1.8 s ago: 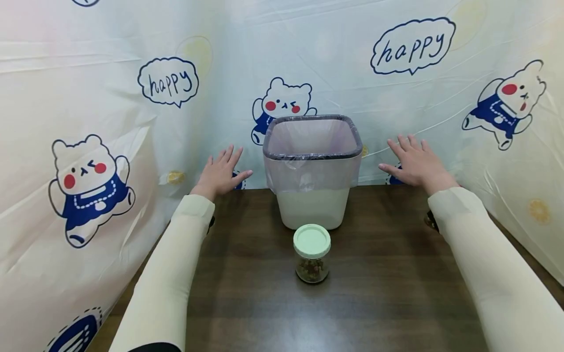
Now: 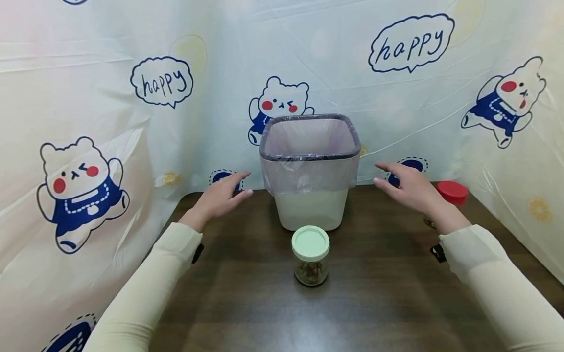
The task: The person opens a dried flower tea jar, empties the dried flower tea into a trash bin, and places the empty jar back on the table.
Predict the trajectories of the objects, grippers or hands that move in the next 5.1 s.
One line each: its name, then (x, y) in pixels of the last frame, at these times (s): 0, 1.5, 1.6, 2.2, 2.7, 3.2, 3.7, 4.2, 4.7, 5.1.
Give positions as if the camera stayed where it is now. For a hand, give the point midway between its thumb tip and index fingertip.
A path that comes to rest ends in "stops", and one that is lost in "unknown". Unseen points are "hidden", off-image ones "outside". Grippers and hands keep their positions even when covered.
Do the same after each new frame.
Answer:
left hand: (243, 182) (277, 224) (279, 226) (291, 243) (299, 250) (304, 253) (306, 251) (307, 249) (306, 250) (306, 253)
right hand: (368, 174) (336, 204) (333, 207) (313, 224) (298, 235) (287, 245) stops

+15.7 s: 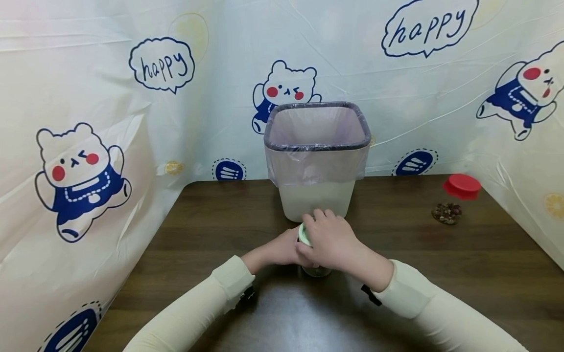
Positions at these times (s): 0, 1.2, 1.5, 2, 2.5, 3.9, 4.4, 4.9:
mint green jar lid: (316, 234) (316, 233) (316, 232) (316, 232) (316, 229) (321, 219) (336, 209) (350, 204)
right hand: (295, 235) (291, 236) (294, 234) (296, 236) (295, 233) (301, 217) (317, 207) (330, 203)

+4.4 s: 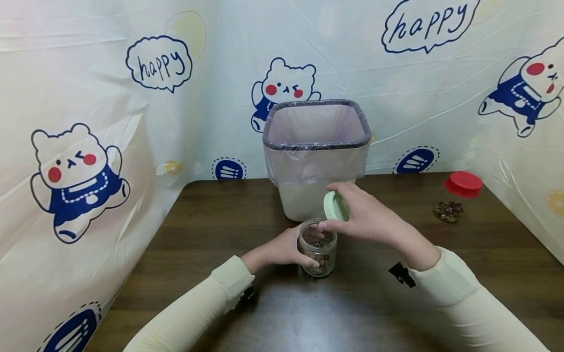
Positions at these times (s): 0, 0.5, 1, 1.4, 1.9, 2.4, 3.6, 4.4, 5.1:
mint green jar lid: (336, 208) (350, 203) (358, 208) (360, 212) (358, 220) (355, 227) (351, 235) (350, 238) (351, 241)
right hand: (316, 207) (330, 203) (340, 204) (344, 209) (344, 215) (340, 222) (337, 231) (341, 237) (343, 243)

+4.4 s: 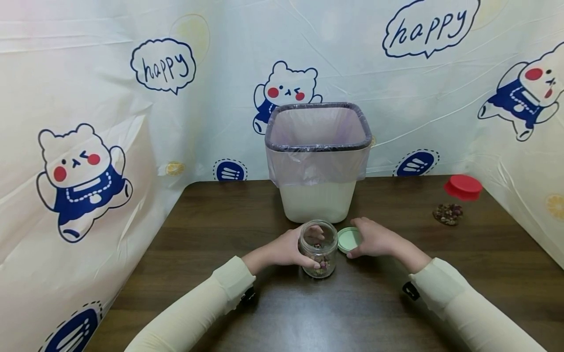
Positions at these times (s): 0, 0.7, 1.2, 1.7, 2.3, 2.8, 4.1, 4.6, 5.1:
glass jar of dried flower tea: (318, 250) (318, 251) (318, 251) (318, 251) (318, 250) (318, 250) (318, 251) (315, 252) (295, 239)
right hand: (342, 239) (343, 244) (342, 235) (353, 196) (366, 139) (361, 107) (355, 117) stops

